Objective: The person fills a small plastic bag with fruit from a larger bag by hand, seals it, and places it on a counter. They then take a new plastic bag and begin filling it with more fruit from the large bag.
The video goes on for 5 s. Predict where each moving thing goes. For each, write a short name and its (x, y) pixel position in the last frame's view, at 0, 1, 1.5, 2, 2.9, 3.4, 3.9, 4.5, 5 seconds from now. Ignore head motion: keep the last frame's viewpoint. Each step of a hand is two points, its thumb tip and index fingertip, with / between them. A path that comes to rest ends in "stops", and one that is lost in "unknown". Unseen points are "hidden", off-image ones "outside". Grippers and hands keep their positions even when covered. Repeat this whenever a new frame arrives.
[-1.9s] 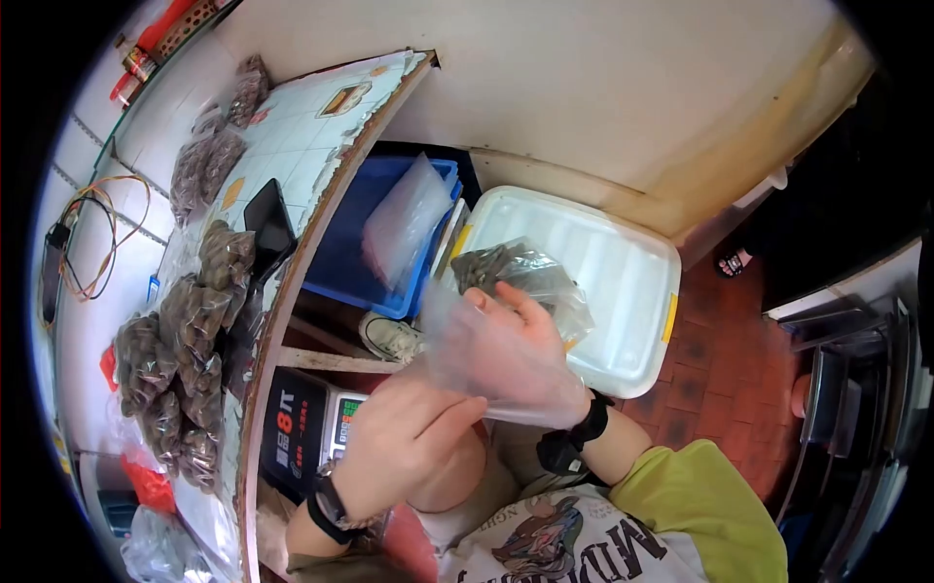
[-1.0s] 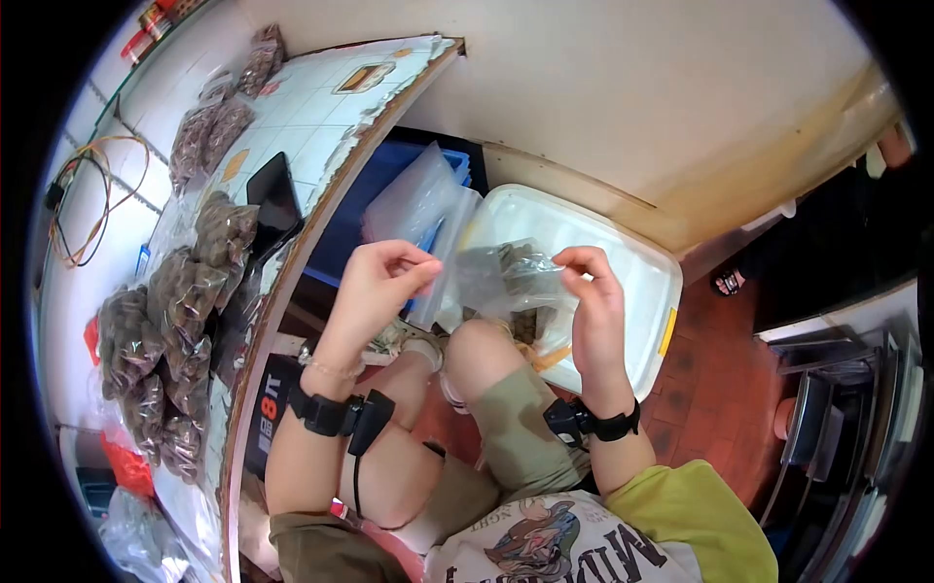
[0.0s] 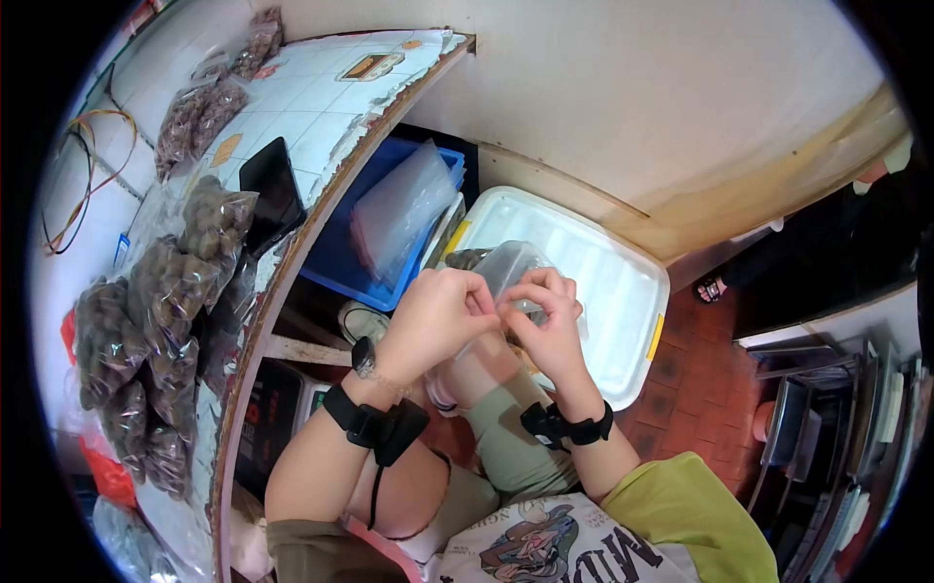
small clear zip bag: (493, 299) (490, 315) (488, 320) (488, 327) (499, 326) (498, 322) (479, 346) (468, 359) (462, 348)
left hand: (497, 316)/(484, 308) (487, 298)/(478, 296) (493, 308)/(481, 303) (487, 314)/(479, 310) (497, 302)/(490, 299) (495, 302)/(489, 300) (478, 305)/(494, 250) (465, 298)/(492, 254) (454, 274)/(467, 239)
right hand: (500, 310)/(504, 303) (496, 306)/(503, 298) (498, 306)/(507, 301) (494, 318)/(502, 308) (512, 308)/(519, 308) (499, 319)/(511, 301) (479, 338)/(477, 320) (486, 343)/(487, 321) (486, 370)/(482, 325)

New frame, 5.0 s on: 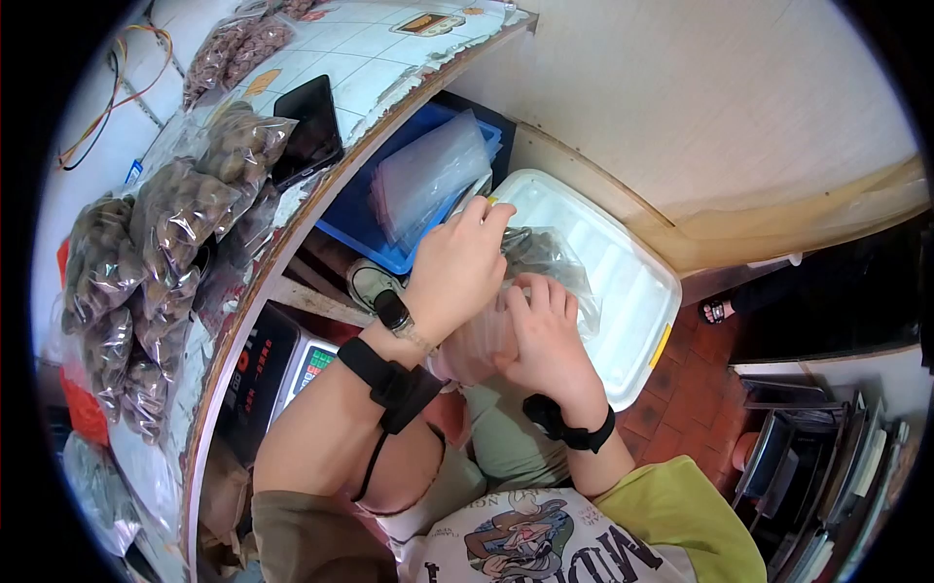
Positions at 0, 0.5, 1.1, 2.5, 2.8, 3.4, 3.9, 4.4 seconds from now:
small clear zip bag: (485, 321) (514, 257) (508, 258) (538, 272) (525, 269) (515, 260) (516, 253) (503, 252)
left hand: (491, 242)/(511, 208) (483, 208)/(482, 200) (484, 216)/(484, 207) (496, 264)/(526, 241) (484, 252)/(511, 231) (473, 254)/(492, 229) (475, 251)/(501, 217) (461, 257)/(485, 217)
right hand: (504, 348)/(508, 300) (546, 282)/(550, 290) (535, 280)/(549, 287) (515, 281)/(516, 260) (512, 306)/(525, 272) (508, 320)/(516, 297) (520, 300)/(513, 262) (520, 283)/(514, 264)

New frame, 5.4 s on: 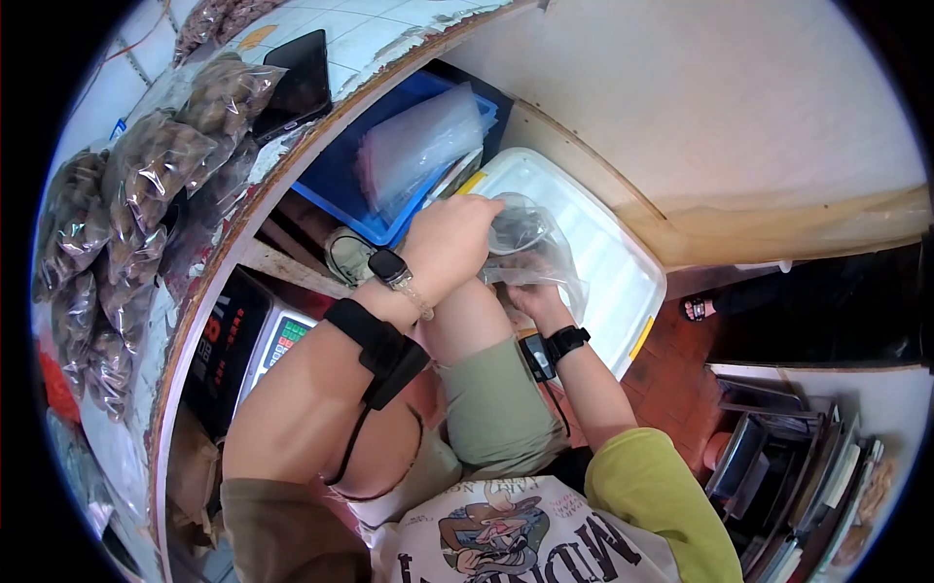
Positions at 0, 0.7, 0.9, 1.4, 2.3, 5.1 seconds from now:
small clear zip bag: (511, 233) (528, 247) (532, 251) (538, 267) (505, 233) (519, 388)
handful of brown round fruit: hidden (579, 302) (588, 274) (553, 252) hidden hidden
left hand: (474, 224)/(497, 202) (488, 235)/(506, 218) (499, 241)/(513, 231) (521, 259)/(541, 221) (476, 226)/(489, 184) (436, 282)/(455, 264)
right hand: (524, 246)/(518, 247) (590, 273)/(579, 267) (607, 242)/(594, 234) (581, 226)/(588, 221) (532, 316)/(529, 309) (494, 280)/(486, 261)

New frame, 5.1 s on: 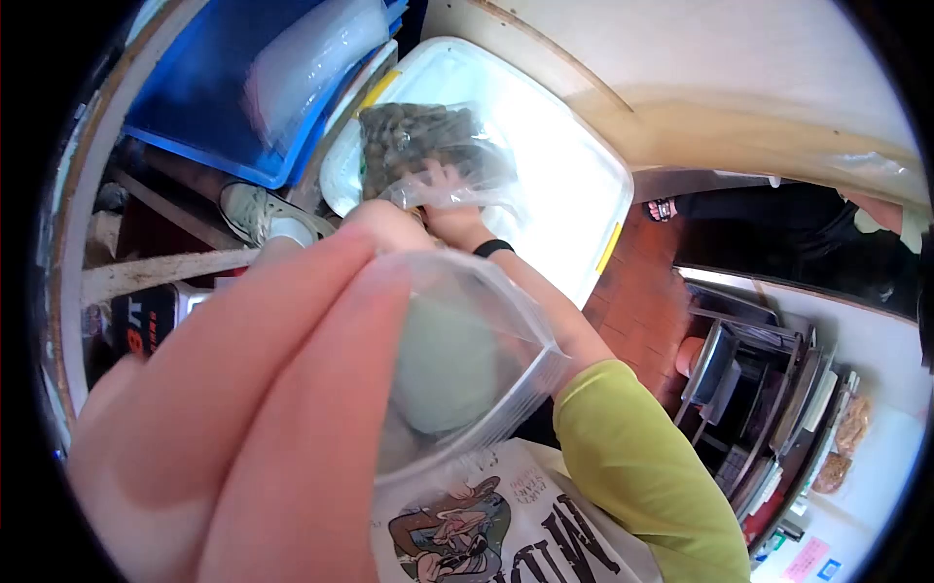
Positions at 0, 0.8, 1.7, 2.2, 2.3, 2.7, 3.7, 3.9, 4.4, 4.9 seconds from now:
small clear zip bag: (460, 364) (479, 154) (484, 185) (470, 165) (468, 163) (408, 111) (399, 99) (400, 111) (395, 115) (373, 125)
large clear bag of fruit: (435, 160) (435, 160) (435, 160) (435, 160) (435, 160) (435, 160) (435, 160) (435, 160) (475, 178) (464, 169)
left hand: (318, 234)/(342, 201) (423, 116)/(460, 77) (465, 168)/(489, 120) (437, 158)/(459, 104) (434, 155)/(458, 105) (355, 84)/(387, 39) (327, 93)/(365, 47) (335, 97)/(370, 58) (329, 103)/(368, 66) (299, 105)/(345, 56)
right hand: (419, 200)/(407, 178) (458, 173)/(451, 175) (527, 75)/(555, 79) (582, 90)/(527, 89) (611, 95)/(561, 69) (545, 205)/(525, 207) (413, 201)/(418, 150) (456, 186)/(460, 144) (469, 230)/(458, 190) (460, 177)/(466, 179)

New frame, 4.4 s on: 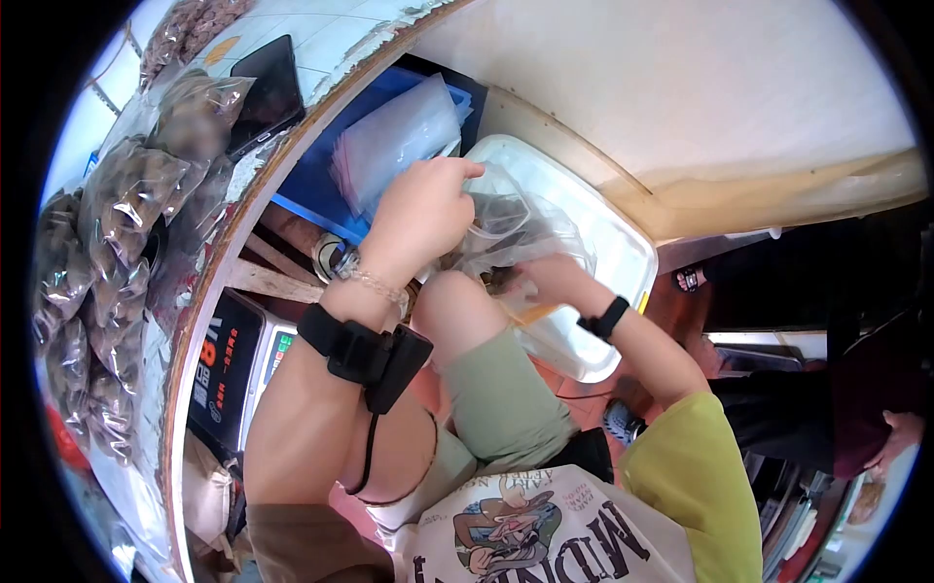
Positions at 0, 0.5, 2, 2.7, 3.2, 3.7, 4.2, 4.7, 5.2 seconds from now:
small clear zip bag: (493, 207) (480, 211) (481, 195) (473, 191) (474, 196) (482, 196) (490, 200) (554, 219) (534, 235)
handful of brown round fruit: hidden hidden hidden hidden hidden hidden (521, 270) (628, 245) (559, 205)
left hand: (456, 194)/(474, 172) (437, 192)/(460, 164) (444, 192)/(458, 157) (439, 191)/(452, 159) (438, 195)/(453, 162) (444, 196)/(461, 164) (457, 198)/(474, 164) (517, 211)/(545, 164) (528, 218)/(536, 183)
right hand: (526, 294)/(518, 263) (519, 253)/(523, 255) (487, 258)/(488, 221) (484, 256)/(489, 239) (486, 255)/(487, 235) (501, 238)/(500, 237) (530, 245)/(517, 248) (644, 218)/(637, 210) (541, 196)/(547, 181)

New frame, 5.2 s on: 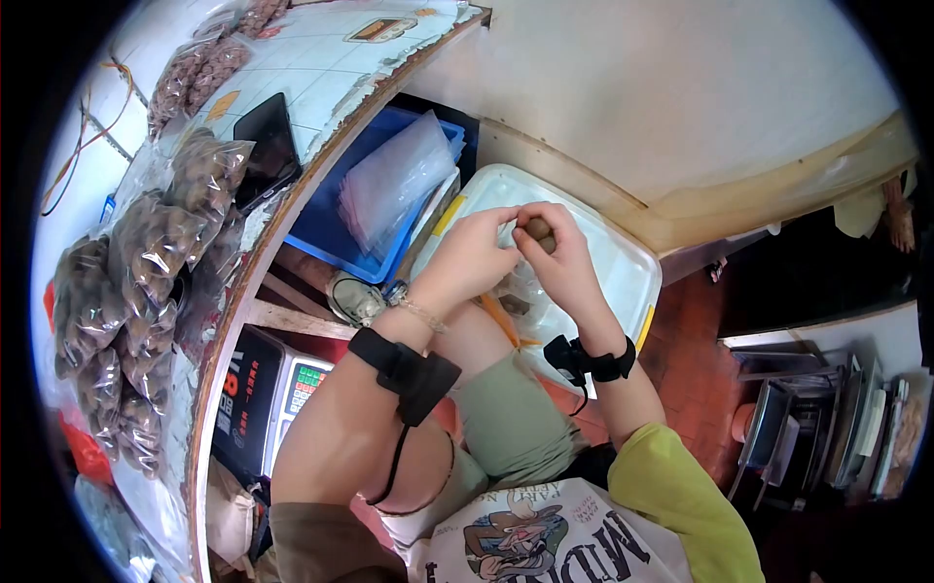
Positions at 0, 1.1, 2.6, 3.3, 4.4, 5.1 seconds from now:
left hand: (510, 247)/(517, 213) (503, 246)/(511, 211) (478, 243)/(487, 224) (473, 247)/(486, 224) stops
right hand: (521, 226)/(525, 210) (521, 206)/(525, 189) (496, 299)/(497, 273) (494, 295)/(503, 289) (501, 263)/(502, 252) (504, 260)/(505, 250)

